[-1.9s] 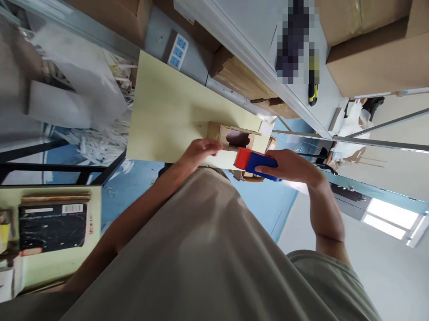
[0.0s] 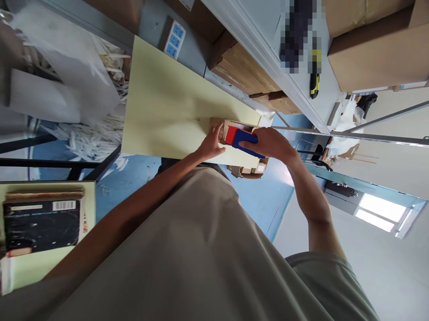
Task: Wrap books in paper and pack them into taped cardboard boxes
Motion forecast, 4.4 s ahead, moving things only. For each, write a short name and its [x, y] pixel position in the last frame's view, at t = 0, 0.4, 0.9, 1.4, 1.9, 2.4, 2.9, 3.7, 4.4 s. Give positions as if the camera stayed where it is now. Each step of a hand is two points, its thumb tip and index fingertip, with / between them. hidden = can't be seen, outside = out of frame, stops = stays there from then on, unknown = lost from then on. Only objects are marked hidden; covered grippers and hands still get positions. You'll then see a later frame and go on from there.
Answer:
small brown cardboard box: [231, 132] [234, 129] [238, 132] [245, 134] [240, 135] [240, 135] [231, 135] [231, 137] [264, 145]
blue and orange tape dispenser: [244, 141] [242, 142] [256, 140] [252, 137] [264, 143] [276, 150] [270, 151] [259, 149] [284, 136]
left hand: [226, 148]/[224, 124] [229, 141]/[235, 126] [225, 136]/[228, 125] [227, 134]/[223, 128] [222, 124]/[218, 124] [225, 126]/[224, 131] [220, 126]/[218, 132] [224, 128]/[221, 131] [276, 130]/[277, 121]
right hand: [240, 143]/[250, 144] [238, 145]/[250, 146] [252, 141]/[263, 144] [245, 140]/[253, 135] [261, 144]/[264, 146] [272, 152]/[278, 156] [268, 153]/[270, 155] [258, 151]/[259, 149] [283, 141]/[283, 140]

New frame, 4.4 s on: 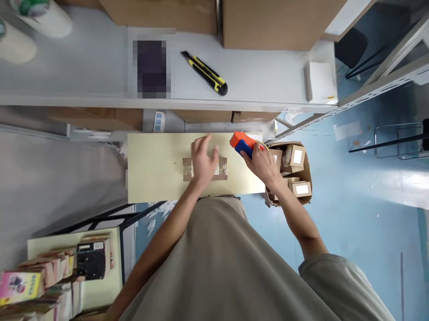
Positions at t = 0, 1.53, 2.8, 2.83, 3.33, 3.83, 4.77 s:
small brown cardboard box: [205, 169] [206, 167] [168, 131] [168, 133] [197, 157] [205, 162] [201, 160]
blue and orange tape dispenser: [245, 145] [248, 73] stops
left hand: [215, 146]/[212, 136] [196, 168]/[191, 169] [151, 132]/[156, 130] [151, 135]/[156, 132] [179, 173]/[183, 168] [187, 179]/[189, 172] [241, 149]/[241, 148]
right hand: [243, 152]/[253, 149] [221, 168]/[230, 160] [191, 126]/[195, 130] [191, 129]/[196, 132] [218, 170]/[219, 167] [223, 174]/[223, 170] [255, 143]/[258, 142]

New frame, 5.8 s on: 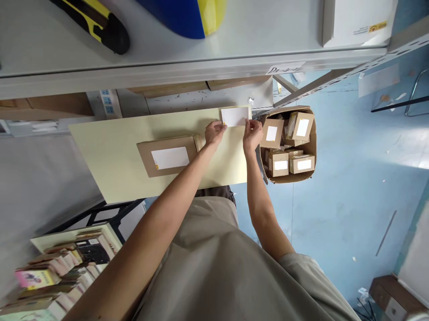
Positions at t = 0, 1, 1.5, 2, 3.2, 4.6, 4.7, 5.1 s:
white adhesive label: [235, 117] [247, 114] [260, 113] hidden [188, 173] outside outside outside
left hand: [227, 126]/[224, 123] [244, 122]/[248, 123] [246, 129]/[249, 115] [250, 129]/[250, 113] [173, 203]/[173, 201] outside outside outside
right hand: [249, 116]/[246, 122] [245, 117]/[248, 108] [273, 106]/[264, 112] unknown

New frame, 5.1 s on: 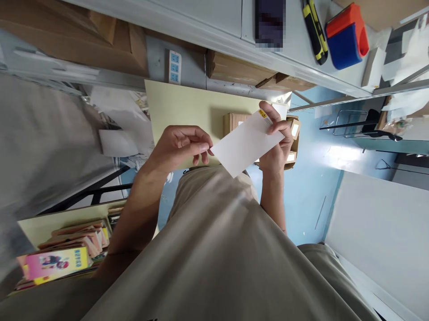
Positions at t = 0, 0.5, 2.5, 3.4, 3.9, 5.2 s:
white adhesive label: [247, 143] [242, 145] [223, 146] [236, 153] [249, 146] [265, 136]
thin label backing paper: hidden hidden [195, 144] [196, 135] [137, 82] hidden
left hand: [213, 144]/[211, 149] [209, 151]/[204, 157] [175, 145]/[174, 144] [199, 134]/[192, 135] [174, 111]/[144, 101] [268, 131]/[254, 131]
right hand: [263, 122]/[263, 134] [261, 127]/[260, 138] [240, 149]/[241, 156] [249, 152]/[248, 159] [258, 143]/[255, 151] [274, 135]/[269, 138]

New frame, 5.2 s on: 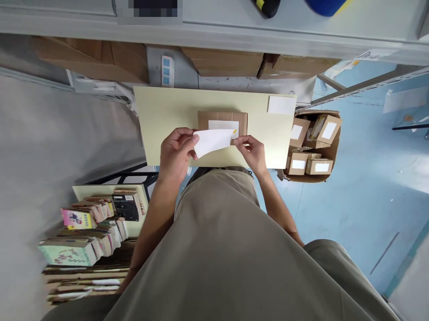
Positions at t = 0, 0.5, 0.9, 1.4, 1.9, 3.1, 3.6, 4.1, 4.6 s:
white adhesive label: [214, 141] [213, 144] [212, 146] [222, 131] stops
left hand: [201, 135]/[193, 135] [198, 138]/[194, 140] [198, 138]/[193, 139] [210, 121]/[205, 125] [211, 121]/[209, 124] stops
right hand: [234, 140]/[235, 143] [230, 143]/[232, 147] [229, 148]/[232, 151] [235, 131]/[236, 138] [238, 131]/[236, 134] [239, 130]/[237, 133] [237, 136]/[238, 138] [235, 131]/[235, 132] [223, 124]/[226, 129]

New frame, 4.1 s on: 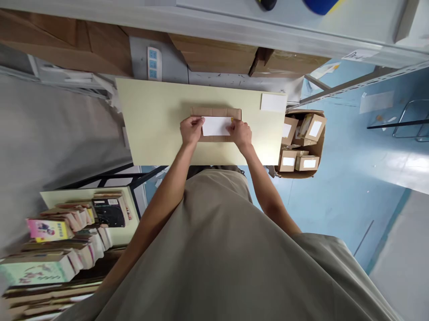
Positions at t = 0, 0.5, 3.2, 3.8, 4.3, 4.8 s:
small brown cardboard box: [217, 125] [217, 125] [234, 157] [261, 188] [312, 180] [338, 159]
left hand: [204, 118]/[203, 121] [203, 118]/[203, 120] [215, 159]/[212, 156] [242, 183]/[239, 182] [289, 175]/[287, 170] [332, 155]/[332, 145]
right hand: [229, 128]/[229, 129] [216, 121]/[220, 125] [254, 153]/[252, 147] [275, 187]/[276, 179] [320, 181]/[310, 181] [329, 172]/[316, 167]

